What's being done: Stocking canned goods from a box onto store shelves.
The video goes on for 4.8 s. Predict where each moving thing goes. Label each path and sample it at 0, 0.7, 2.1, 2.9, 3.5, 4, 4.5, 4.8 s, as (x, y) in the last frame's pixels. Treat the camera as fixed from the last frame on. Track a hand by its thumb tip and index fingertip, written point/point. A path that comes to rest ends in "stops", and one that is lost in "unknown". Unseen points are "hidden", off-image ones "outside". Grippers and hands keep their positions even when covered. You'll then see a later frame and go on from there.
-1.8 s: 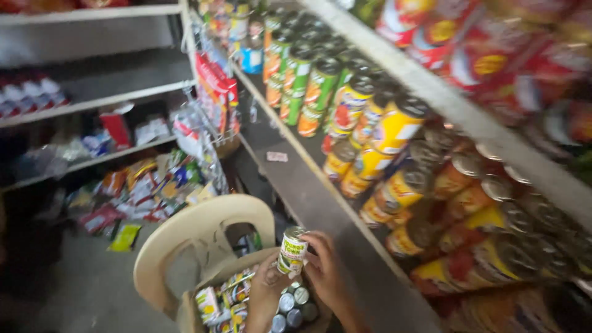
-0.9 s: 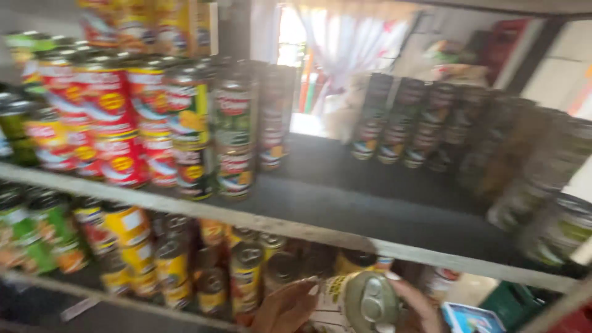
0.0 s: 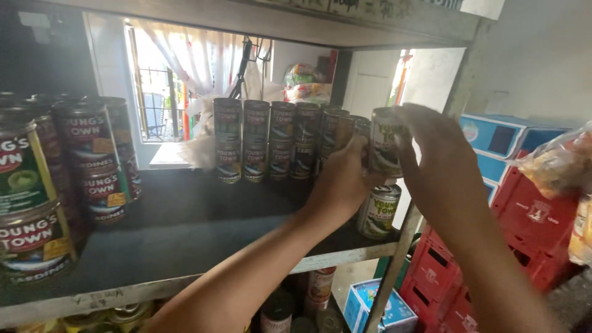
white and green Young's Town mackerel can: (388, 142) (391, 156) hidden hidden hidden hidden hidden hidden
left hand: (392, 176)/(373, 152) (385, 188)/(374, 157) outside outside outside outside outside outside
right hand: (403, 141)/(402, 106) (425, 159)/(400, 132) outside outside outside outside outside outside

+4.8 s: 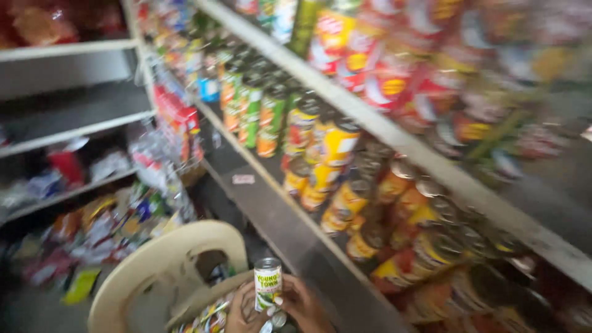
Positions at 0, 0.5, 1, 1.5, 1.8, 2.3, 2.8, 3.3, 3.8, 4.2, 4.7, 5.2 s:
white and green Young's Town mackerel can: (268, 285) (394, 300) outside outside outside outside outside outside stops
right hand: (280, 300)/(277, 279) (413, 325)/(417, 298) unknown

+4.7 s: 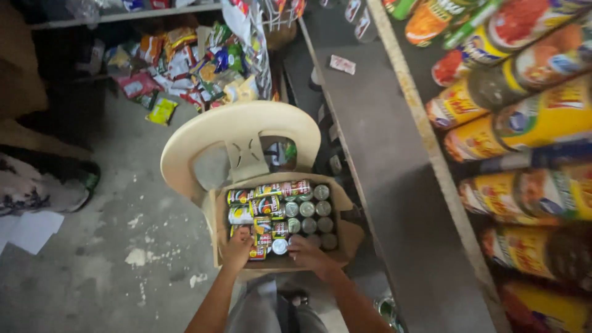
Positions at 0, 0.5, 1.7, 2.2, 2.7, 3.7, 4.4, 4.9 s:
dark green Young's Town sardine can: (263, 230) (269, 241) outside outside outside hidden hidden hidden
left hand: (252, 236)/(250, 230) (276, 247)/(259, 238) outside/(484, 285) outside unknown
right hand: (294, 257)/(289, 243) (280, 262)/(274, 247) outside/(443, 307) unknown

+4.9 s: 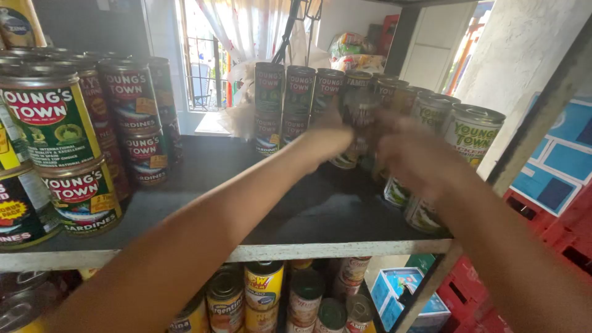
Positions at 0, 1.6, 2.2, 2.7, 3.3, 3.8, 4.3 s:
dark green Young's Town sardine can: (363, 116) (371, 96) stops
left hand: (348, 135)/(343, 121) (337, 80)/(340, 38) unknown
right hand: (382, 152)/(362, 120) (350, 244)/(321, 224) unknown

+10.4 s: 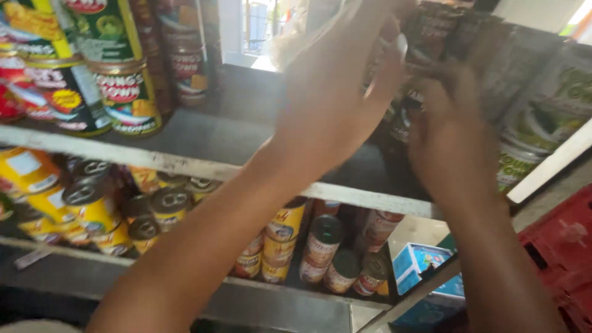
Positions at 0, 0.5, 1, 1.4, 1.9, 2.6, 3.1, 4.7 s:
left hand: (392, 60)/(396, 28) outside outside outside outside outside outside outside/(123, 295)
right hand: (420, 123)/(420, 92) outside outside outside outside outside outside unknown

